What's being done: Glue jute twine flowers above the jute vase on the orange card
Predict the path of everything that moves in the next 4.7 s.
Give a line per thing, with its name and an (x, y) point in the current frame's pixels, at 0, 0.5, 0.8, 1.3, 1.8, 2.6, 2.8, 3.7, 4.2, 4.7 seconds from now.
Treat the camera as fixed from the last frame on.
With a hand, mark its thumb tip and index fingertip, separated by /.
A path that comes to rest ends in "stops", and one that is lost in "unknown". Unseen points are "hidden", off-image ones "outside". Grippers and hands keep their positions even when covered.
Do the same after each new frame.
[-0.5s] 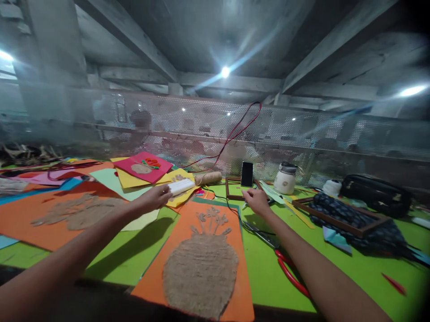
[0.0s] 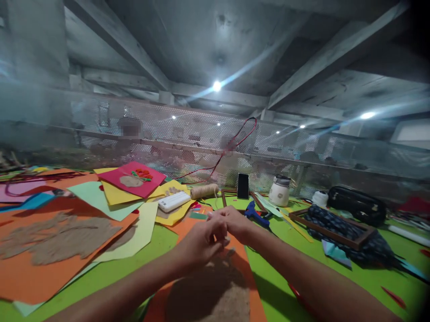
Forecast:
short strand of jute twine: (216, 200) (213, 208) (211, 213) (200, 227) (199, 231) (196, 237) (198, 238) (200, 235) stops
left hand: (227, 239)/(220, 241) (220, 227)/(217, 230) (198, 213)/(190, 221) (188, 223)/(196, 225) (193, 230)/(192, 234) (191, 233)/(189, 238) (192, 235)/(190, 239) (196, 232)/(194, 237) (196, 229)/(197, 234) (199, 230)/(201, 234)
right hand: (206, 214)/(214, 232) (210, 229)/(213, 241) (220, 222)/(217, 231) (206, 230)/(206, 235) (200, 228)/(203, 233) (204, 235)/(201, 238) stops

